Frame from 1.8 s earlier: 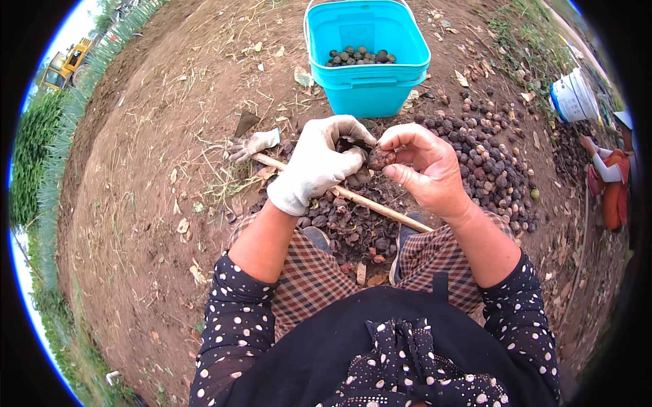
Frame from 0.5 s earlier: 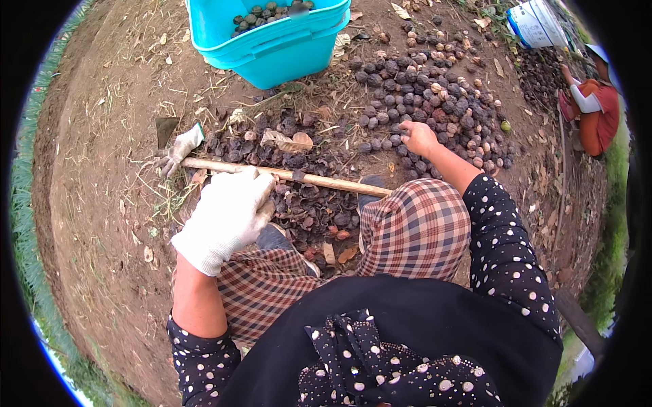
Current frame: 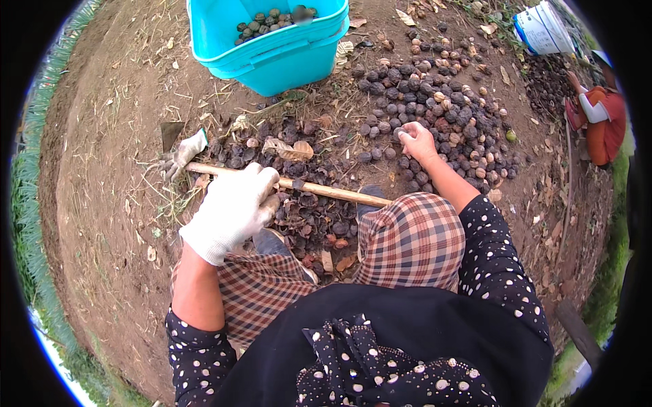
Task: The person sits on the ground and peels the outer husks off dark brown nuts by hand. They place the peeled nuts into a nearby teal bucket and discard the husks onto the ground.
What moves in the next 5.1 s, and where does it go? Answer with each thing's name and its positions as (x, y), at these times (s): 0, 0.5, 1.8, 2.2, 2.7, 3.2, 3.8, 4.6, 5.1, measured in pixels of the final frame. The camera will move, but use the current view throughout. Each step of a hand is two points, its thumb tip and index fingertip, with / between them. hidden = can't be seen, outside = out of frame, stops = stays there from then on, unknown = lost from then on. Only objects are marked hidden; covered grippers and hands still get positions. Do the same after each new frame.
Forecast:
brown nut with tan shell: (399, 133) (319, 168) (277, 198) (291, 199) (281, 196) (263, 181) (280, 185) (284, 187) (265, 186)
left hand: (271, 199)/(272, 179) (326, 192)/(317, 145) (299, 233)/(271, 178) (303, 236)/(280, 189) (290, 227)/(282, 176) (257, 195)/(262, 149) (291, 205)/(282, 168) (293, 206)/(288, 169) (290, 215)/(259, 158)
right hand: (398, 134)/(402, 130) (331, 167)/(318, 159) (292, 216)/(299, 212) (300, 213)/(281, 215) (300, 210)/(301, 205) (293, 207)/(301, 207) (297, 191)/(308, 188) (293, 190)/(292, 184) (284, 192)/(298, 207)

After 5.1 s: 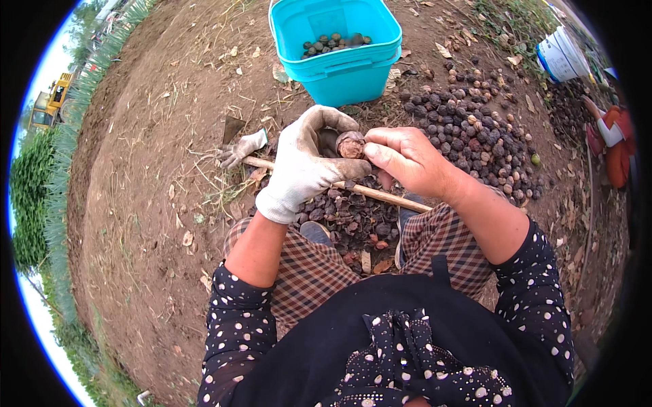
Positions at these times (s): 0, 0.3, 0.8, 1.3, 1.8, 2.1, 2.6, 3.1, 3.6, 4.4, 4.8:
brown nut with tan shell: (350, 146) (354, 152) (352, 137) (359, 147) (357, 152) (361, 157) (362, 159) (351, 146) (355, 158) (350, 131) (334, 114)
left hand: (368, 168)/(348, 125) (373, 179)/(347, 130) (362, 152)/(351, 116) (364, 162)/(362, 131) (364, 162)/(366, 133) (367, 165)/(367, 142) (367, 167)/(370, 143) (357, 167)/(360, 132) (355, 164)/(362, 141) (346, 137)/(347, 110) (319, 109)/(338, 106)
right hand: (369, 146)/(374, 166) (370, 156)/(370, 171) (370, 152)/(376, 145) (376, 155)/(376, 148) (369, 153)/(365, 154) (370, 161)/(373, 164) (371, 164)/(380, 165) (373, 155)/(375, 152) (370, 166)/(379, 163) (369, 149)/(367, 150) (376, 168)/(369, 140)

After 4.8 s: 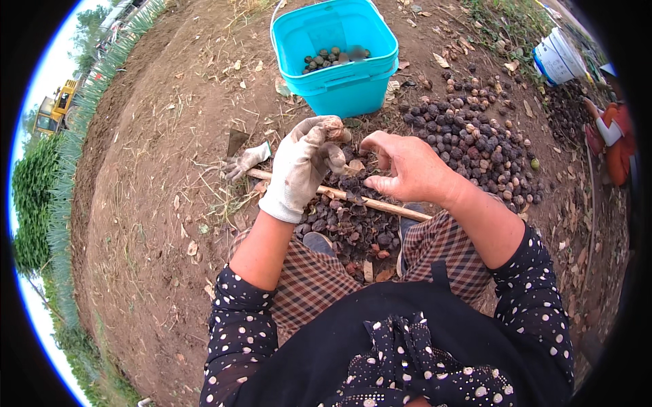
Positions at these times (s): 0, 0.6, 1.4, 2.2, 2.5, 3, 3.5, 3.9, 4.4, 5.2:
brown nut with tan shell: (332, 127) (337, 39) hidden hidden hidden hidden hidden hidden hidden hidden
large grey-brown husked nut: hidden hidden (442, 161) (387, 148) (379, 161) (354, 146) (371, 158) (372, 163) (362, 152) (353, 145)
left hand: (318, 123)/(336, 120) (312, 120)/(321, 119) (343, 138)/(343, 140) (383, 167)/(381, 128) (380, 186)/(379, 141) (360, 161)/(346, 132) (368, 184)/(368, 134) (367, 188)/(371, 141) (371, 171)/(362, 130) (333, 126)/(356, 124)
right hand: (373, 178)/(366, 151) (387, 43)/(389, 26) (440, 167)/(447, 161) (403, 153)/(385, 140) (387, 168)/(374, 158) (384, 168)/(356, 144) (378, 168)/(359, 153) (375, 173)/(358, 161) (372, 162)/(350, 146) (363, 159)/(362, 133)

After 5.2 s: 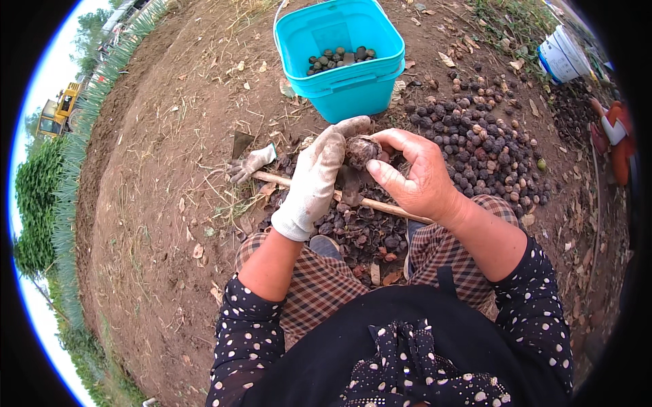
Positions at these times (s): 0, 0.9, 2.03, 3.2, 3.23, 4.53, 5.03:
dark wrinkled husked nut: hidden hidden hidden (433, 158) (436, 153) (391, 158) (375, 170)
left hand: (341, 134)/(364, 129) (334, 126)/(368, 152) (289, 172)/(278, 146) (347, 175)/(345, 203) (343, 171)/(342, 196) (396, 178)/(393, 138) (378, 192)/(377, 152)
right hand: (373, 167)/(371, 139) (369, 161)/(372, 139) (382, 149)/(375, 118) (435, 165)/(435, 152) (438, 160)/(438, 149) (405, 154)/(415, 179) (382, 168)/(392, 180)

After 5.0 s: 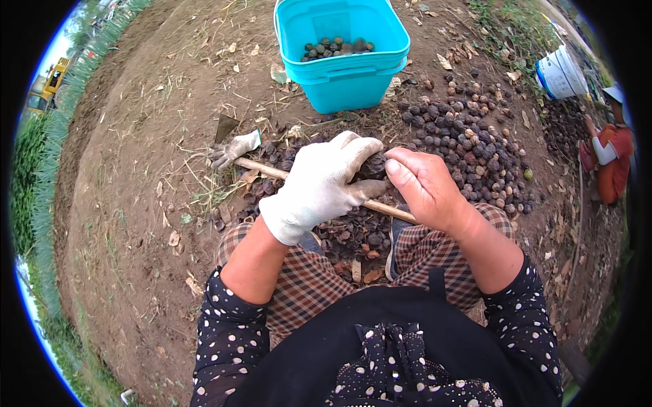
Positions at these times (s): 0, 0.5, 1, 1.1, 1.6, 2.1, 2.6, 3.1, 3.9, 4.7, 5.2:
dark wrinkled husked nut: (375, 166) (379, 152) (383, 156) (385, 160) (373, 151) (383, 163) (374, 158) (372, 152) (377, 168) (377, 156) (376, 156)
dark brown husked nut: hidden hidden hidden hidden hidden (403, 202) (405, 200) (408, 199) hidden (421, 175) hidden
left hand: (375, 190)/(379, 147) (387, 171)/(377, 131) (389, 169)/(388, 134) (390, 170)/(389, 139) (366, 137)/(376, 137) (387, 160)/(384, 142) (368, 131)/(381, 140) (363, 123)/(384, 136) (376, 147)/(386, 147) (373, 143)/(377, 124) (382, 156)/(380, 143)
right hand: (385, 165)/(392, 178) (390, 162)/(394, 144) (395, 171)/(403, 174) (395, 175)/(403, 175) (392, 171)/(388, 177) (393, 174)/(381, 184) (392, 171)/(393, 173) (388, 174)/(386, 181) (391, 170)/(392, 172) (388, 177)/(381, 137) (391, 167)/(382, 138)

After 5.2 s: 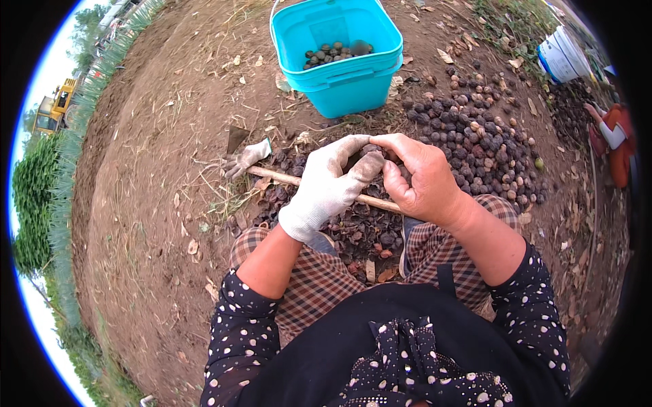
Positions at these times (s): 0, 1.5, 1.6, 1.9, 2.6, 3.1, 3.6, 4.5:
dark wrinkled husked nut: (372, 156) (350, 179) (349, 181) (374, 152) (379, 163) (371, 165) (374, 166) (363, 165)
dark brown husked nut: hidden (394, 178) (389, 186) (403, 162) (412, 163) (409, 175) (414, 175) (407, 164)
left hand: (377, 155)/(376, 143) (327, 126)/(362, 135) (323, 120)/(364, 134) (361, 138)/(379, 132) (379, 161)/(382, 151) (382, 172)/(373, 156) (377, 159)/(376, 161) (369, 179)/(369, 152)
right hand: (386, 165)/(374, 138) (357, 171)/(350, 148) (365, 205)/(351, 166) (367, 177)/(372, 138) (393, 157)/(384, 142) (387, 177)/(380, 157) (384, 170)/(378, 153) (390, 148)/(388, 143)

